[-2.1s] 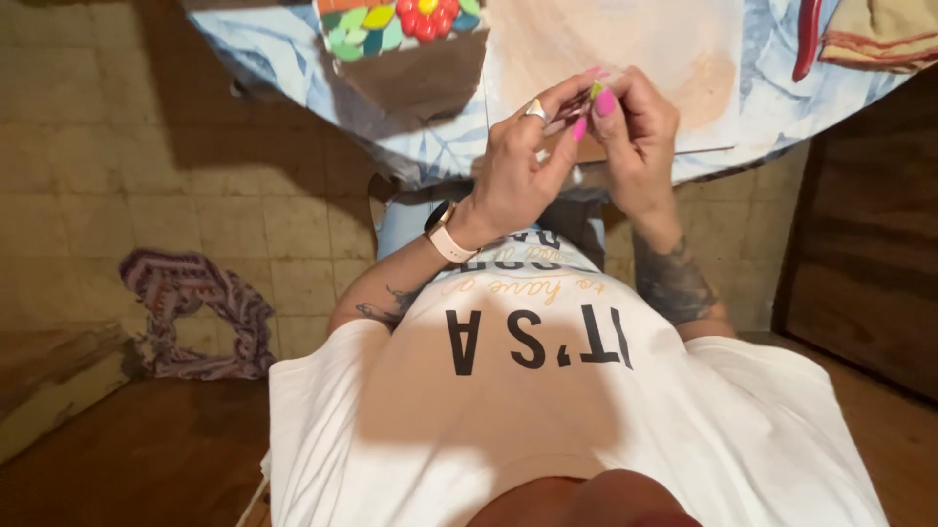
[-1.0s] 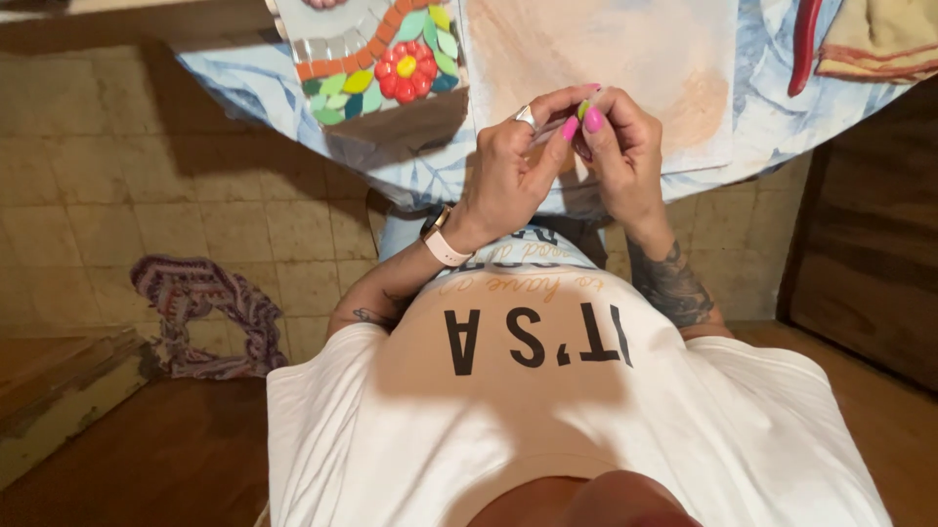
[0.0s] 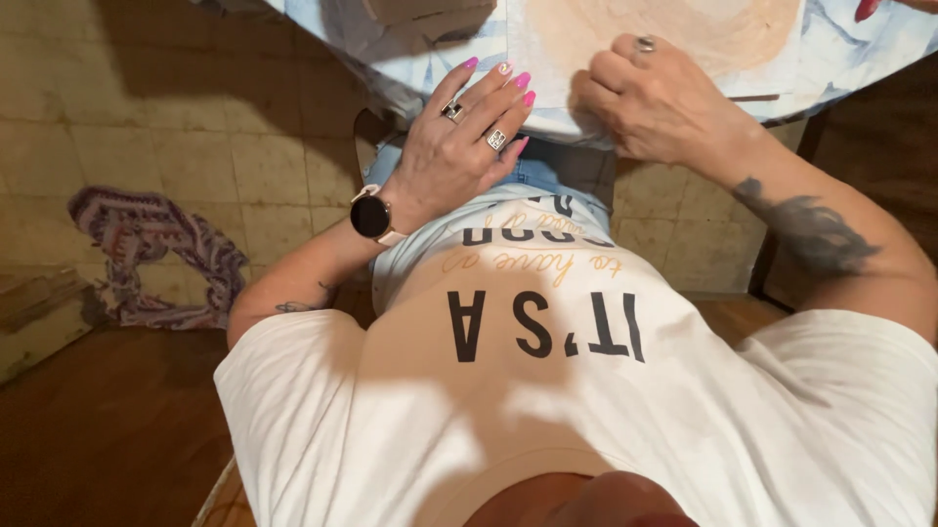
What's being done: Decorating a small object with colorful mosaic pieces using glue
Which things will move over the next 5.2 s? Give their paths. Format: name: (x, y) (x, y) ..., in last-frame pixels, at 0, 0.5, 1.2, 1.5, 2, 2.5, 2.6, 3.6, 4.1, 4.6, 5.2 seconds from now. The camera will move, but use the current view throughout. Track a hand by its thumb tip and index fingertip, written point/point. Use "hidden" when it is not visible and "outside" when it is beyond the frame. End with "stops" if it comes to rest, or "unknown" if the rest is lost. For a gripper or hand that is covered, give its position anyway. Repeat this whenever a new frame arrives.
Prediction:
lime-green leaf-shaped mosaic tile: hidden hidden hidden hidden (588, 99) hidden hidden outside outside outside outside
left hand: (521, 134)/(528, 104) (527, 135)/(530, 100) (531, 131)/(535, 96) (533, 130)/(545, 93) (573, 114)/(595, 71) (566, 116)/(588, 90) (559, 110)/(580, 89) outside outside outside outside
right hand: (592, 97)/(586, 88) (570, 116)/(549, 77) (570, 106)/(558, 84) (658, 98)/(683, 79) (601, 99)/(594, 120) (586, 109)/(588, 116) (580, 107)/(584, 112) outside outside outside outside

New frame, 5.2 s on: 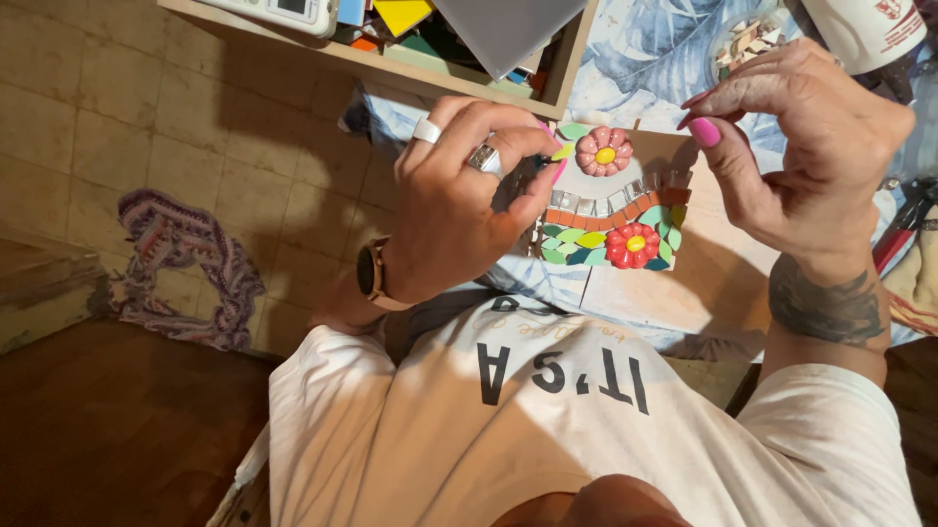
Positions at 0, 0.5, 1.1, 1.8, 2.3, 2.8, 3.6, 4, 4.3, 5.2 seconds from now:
left hand: (554, 152)/(550, 144) (552, 154)/(539, 137) (542, 157)/(543, 144) (551, 176)/(576, 88) (546, 158)/(593, 116) (541, 163)/(590, 120) (538, 351)/(528, 181) (669, 386)/(691, 380) (662, 359)/(694, 352) (645, 336)/(654, 329)
right hand: (704, 107)/(704, 110) (705, 111)/(704, 118) (706, 111)/(705, 118) (709, 108)/(711, 111) (728, 104)/(727, 110) (722, 107)/(725, 117) (860, 171)/(820, 173) (807, 215)/(797, 201) (785, 167)/(777, 162) unknown

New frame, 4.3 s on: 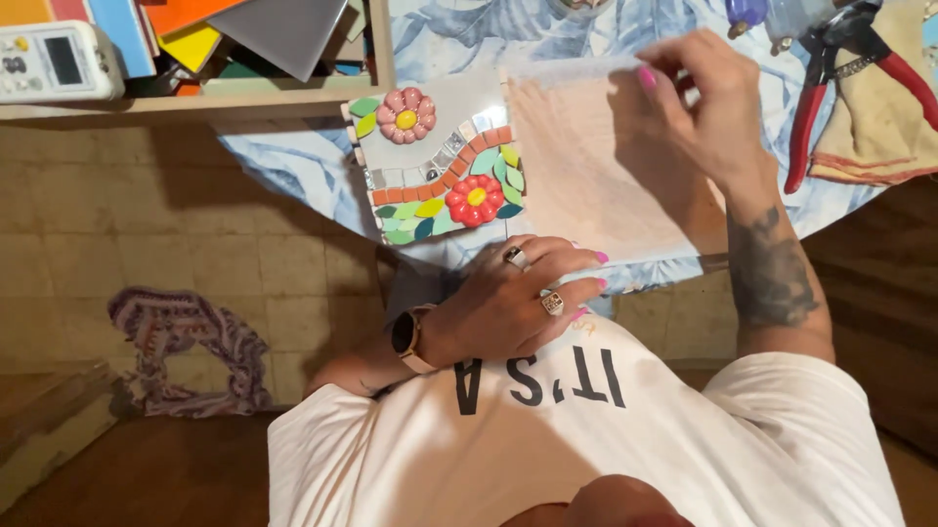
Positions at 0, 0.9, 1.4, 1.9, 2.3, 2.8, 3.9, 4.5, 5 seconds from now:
dark green leaf-shaped mosaic tile: hidden hidden hidden hidden (616, 201) (620, 241) hidden hidden hidden
left hand: (576, 300)/(600, 283) (563, 282)/(569, 272) (557, 281)/(561, 273) (583, 299)/(584, 282) (618, 258)/(598, 227) (618, 257)/(624, 233) (595, 321)/(602, 265) stops

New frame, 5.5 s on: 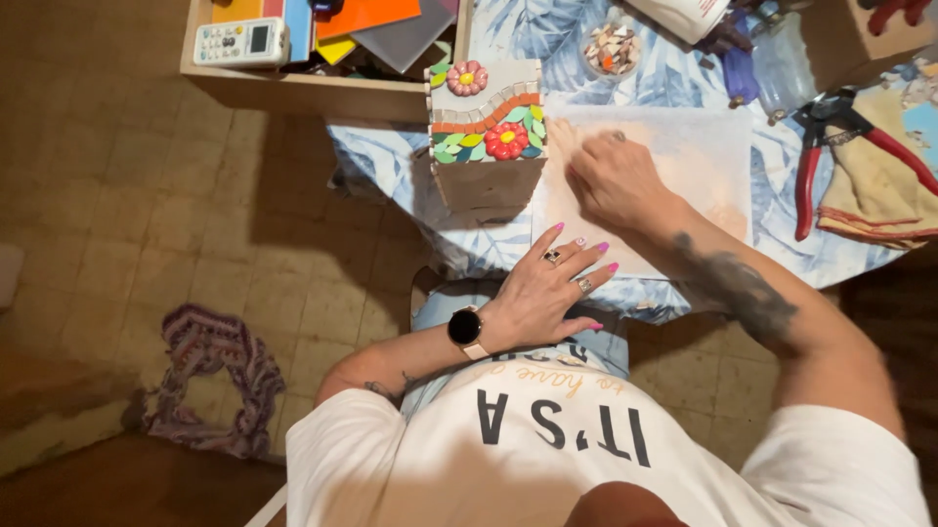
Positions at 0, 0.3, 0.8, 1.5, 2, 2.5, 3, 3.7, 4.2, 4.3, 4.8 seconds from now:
left hand: (598, 325)/(615, 268) (597, 328)/(615, 269) (595, 328)/(615, 267) (598, 322)/(617, 267) (596, 323)/(615, 267) (595, 327)/(613, 268) (593, 327)/(610, 269) (588, 327)/(610, 268) (588, 327)/(611, 268) (590, 330)/(611, 269) (630, 252)/(619, 218)
right hand: (572, 174)/(586, 180) (649, 245)/(666, 248) (596, 209)/(609, 214) (641, 230)/(665, 237) (575, 163)/(590, 165) (613, 216)/(627, 219) (649, 244)/(668, 245) (649, 241)/(659, 239) (594, 210)/(608, 204) (653, 249)/(658, 242) (666, 179)/(672, 207)

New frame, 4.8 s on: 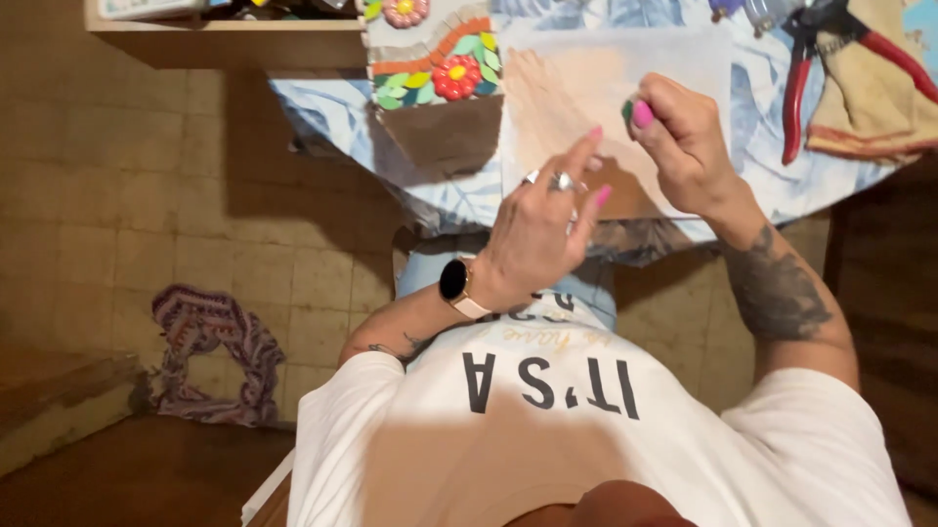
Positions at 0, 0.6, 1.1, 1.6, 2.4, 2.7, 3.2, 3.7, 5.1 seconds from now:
dark green leaf-shaped mosaic tile: (627, 111) (606, 139) hidden hidden hidden hidden hidden (630, 116) hidden
left hand: (603, 193)/(589, 155) (594, 157)/(607, 127) (596, 206)/(595, 180) (589, 248)/(590, 205) (584, 264)/(587, 205) (586, 267)/(588, 204) (583, 270)/(587, 205) (629, 194)/(603, 146) (587, 239)/(585, 188)
right hand: (637, 107)/(646, 139) (611, 137)/(609, 156) (630, 168)/(639, 167) (533, 97)/(553, 98) (543, 120)/(558, 124) (636, 195)/(648, 194) (586, 157)/(599, 159) (636, 111)/(631, 133) (636, 174)/(649, 183)

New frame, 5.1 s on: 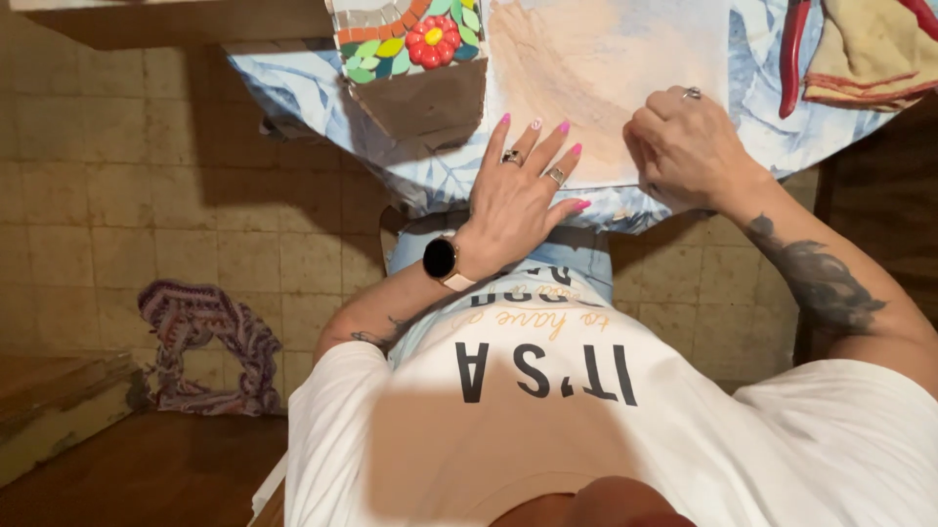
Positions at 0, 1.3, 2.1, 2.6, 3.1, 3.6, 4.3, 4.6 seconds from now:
left hand: (582, 203)/(578, 148) (592, 136)/(606, 113) (585, 143)/(591, 126) (591, 143)/(590, 125) (588, 205)/(580, 168) (584, 207)/(583, 164) stops
right hand: (631, 129)/(645, 139) (617, 119)/(610, 136) (606, 119)/(603, 148) (605, 120)/(604, 146) (621, 147)/(632, 151) (608, 135)/(622, 138) (600, 128)/(598, 137) (673, 119)/(678, 127)

